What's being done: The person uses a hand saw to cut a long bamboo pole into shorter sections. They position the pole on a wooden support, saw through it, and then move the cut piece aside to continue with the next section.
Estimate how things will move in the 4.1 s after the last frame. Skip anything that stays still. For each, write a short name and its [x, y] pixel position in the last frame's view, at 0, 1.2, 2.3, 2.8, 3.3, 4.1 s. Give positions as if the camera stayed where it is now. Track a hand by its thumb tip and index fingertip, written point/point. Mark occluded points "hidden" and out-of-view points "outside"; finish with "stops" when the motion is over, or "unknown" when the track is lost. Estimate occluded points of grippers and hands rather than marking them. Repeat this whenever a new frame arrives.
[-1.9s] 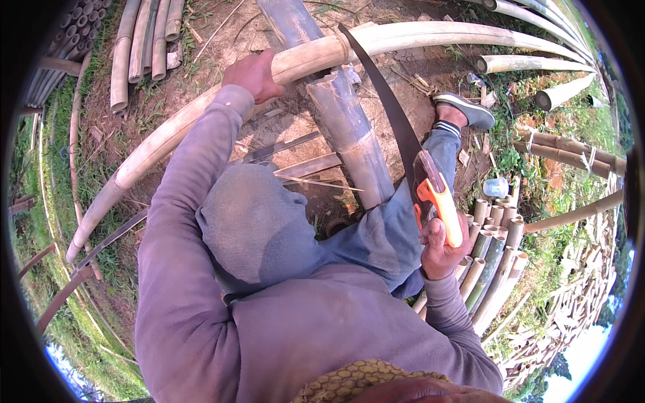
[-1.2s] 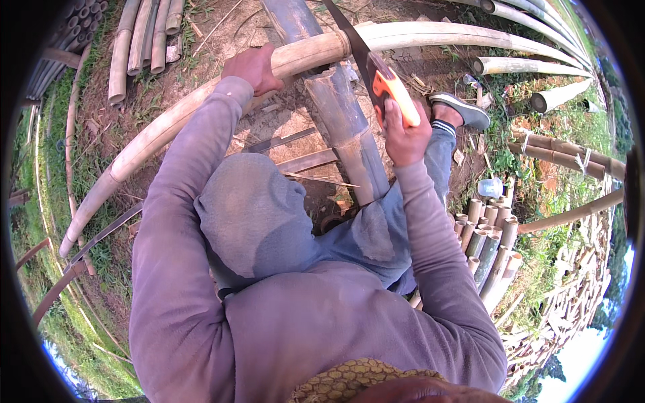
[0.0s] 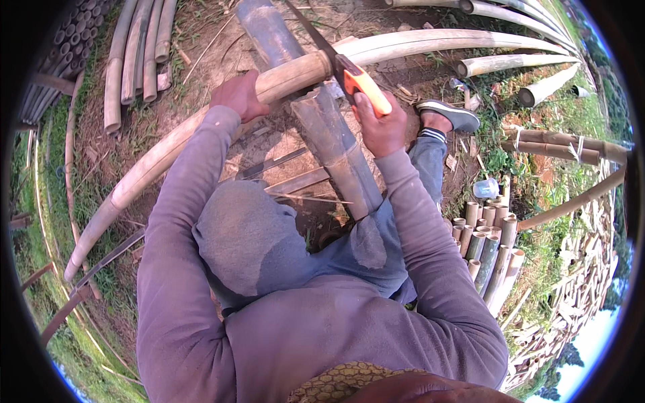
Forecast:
hand saw with orange handle: [341, 64] [329, 50] [333, 64] [351, 113] [369, 155] [326, 56]
pale bamboo pole section: [183, 133] [175, 139] [171, 146] [167, 153] [168, 157] [171, 144]
long pale bamboo pole: [464, 38] [463, 34] [439, 32] [424, 30] [415, 26] [444, 34]
right hand: [356, 105]/[363, 104] [342, 88]/[351, 87] [354, 101]/[360, 99] [372, 150]/[376, 148] [385, 184]/[387, 180] [341, 85]/[348, 88]

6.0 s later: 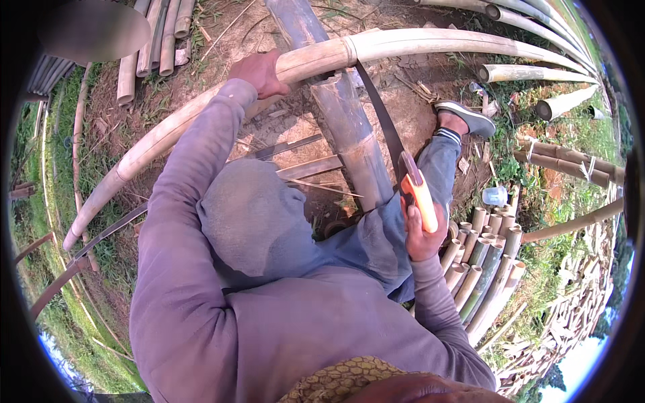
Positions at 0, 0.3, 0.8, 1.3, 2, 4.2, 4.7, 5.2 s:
hand saw with orange handle: [399, 157] [369, 44] [371, 48] [428, 138] [397, 137] stops
pale bamboo pole section: [186, 115] [190, 109] [193, 107] [182, 115] [147, 141] outside [145, 131] [170, 124]
long pale bamboo pole: [479, 42] [499, 50] [498, 49] [449, 76] stops
left hand: [286, 90]/[276, 65] [290, 82]/[283, 57] [292, 84]/[285, 60] [290, 78]/[281, 47] [136, 143]/[146, 139] [168, 39]/outside [146, 155]/[144, 121] [142, 168]/[137, 139]
right hand: [404, 183]/[408, 180] [379, 70]/[384, 75] [380, 82]/[386, 86] [411, 179]/[425, 172] [347, 115]/[358, 87] unknown

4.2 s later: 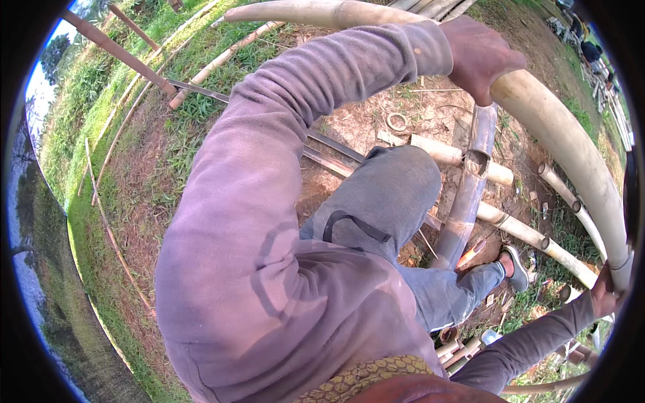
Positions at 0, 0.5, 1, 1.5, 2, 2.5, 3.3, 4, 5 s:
hand saw with orange handle: [478, 248] [478, 248] [478, 248] [478, 248] [478, 248] [478, 248] [478, 248] [478, 248] [496, 239]
pale bamboo pole section: [514, 89] [378, 91] [373, 105] [352, 92] [352, 92] [352, 92] [352, 92] [393, 106] [407, 116]
long thin bamboo strip: [322, 139] [322, 139] [322, 139] [322, 139] [295, 132] [314, 120] [348, 114] [425, 115] [447, 128]
left hand: [488, 96]/[510, 72] [327, 100]/[345, 81] [304, 103]/[320, 83] [317, 171]/[327, 152] [319, 151]/[326, 144] [321, 133]/[331, 128] [385, 137]/[393, 133] [418, 149]/[434, 117] [419, 142]/[443, 122]

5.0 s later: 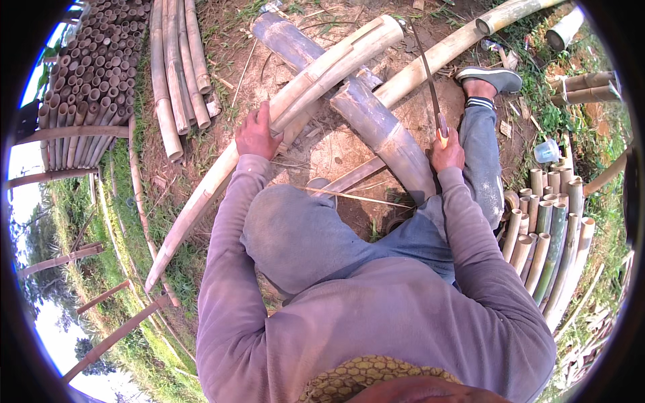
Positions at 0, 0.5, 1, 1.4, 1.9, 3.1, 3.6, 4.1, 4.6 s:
hand saw with orange handle: [435, 106] [441, 143] [430, 135] [428, 132] [506, 141] [407, 99] [389, 71] [378, 61] [383, 73]
pale bamboo pole section: [242, 146] [263, 128] [264, 130] [259, 131] [245, 145] [250, 137] stops
long thin bamboo strip: [257, 123] [257, 119] [255, 120] [252, 123] [248, 174] [206, 258] stops
left hand: [279, 134]/[266, 101] [278, 137]/[267, 103] [278, 138]/[267, 104] [278, 137]/[267, 102] [282, 153]/[278, 135] [348, 49]/[326, 54] [353, 50]/[325, 52] [352, 48]/[327, 50] [354, 51]/[330, 55]
right hand: [435, 138]/[447, 129] [469, 188]/[470, 160] [467, 183]/[466, 154] [467, 182]/[466, 156] [506, 205]/[524, 177] [440, 145]/[445, 119] [421, 107]/[422, 85] [406, 90]/[408, 70] [418, 108]/[421, 86]

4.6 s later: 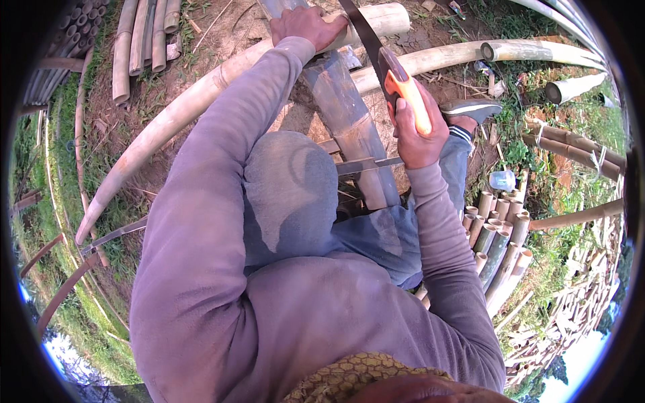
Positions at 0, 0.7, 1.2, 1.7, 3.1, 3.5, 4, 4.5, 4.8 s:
hand saw with orange handle: [383, 60] [380, 54] [366, 19] [380, 41] [373, 38] [372, 38] [391, 57] [385, 52] [409, 127]
pale bamboo pole section: [202, 93] [189, 101] [189, 100] [195, 99] [188, 97] [230, 82] [230, 92] [197, 100] [198, 102]
left hand: [350, 25]/[320, 22] [272, 73]/[261, 47] [275, 71]/[266, 41] [282, 72]/[270, 43] [284, 67]/[266, 35] [298, 16]/[300, 34] [303, 33]/[296, 49] [293, 77]/[279, 45] [292, 78]/[281, 44]
right hand: [400, 107]/[411, 85] [390, 99]/[399, 95] [375, 50]/[380, 55] [391, 78]/[396, 77] [381, 72]/[386, 71] [378, 80]/[387, 75] [398, 105]/[403, 98] [396, 91]/[413, 72] [431, 187]/[446, 162]

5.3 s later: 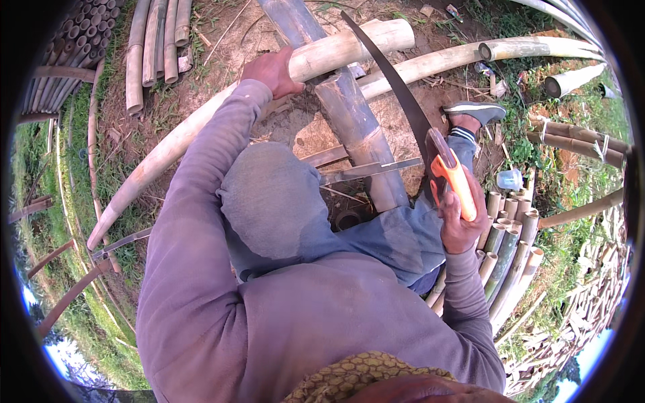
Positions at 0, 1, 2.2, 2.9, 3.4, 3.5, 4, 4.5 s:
hand saw with orange handle: [423, 133] [387, 59] [413, 131] [414, 143] [370, 39] [372, 36] [425, 147] [417, 129]
right hand: [447, 185]/[460, 161] [403, 96]/[415, 77] [427, 159]/[438, 139] [428, 188]/[443, 167] [381, 86]/[395, 67] [381, 75]/[392, 64] [441, 204]/[445, 192] [436, 179]/[440, 172]

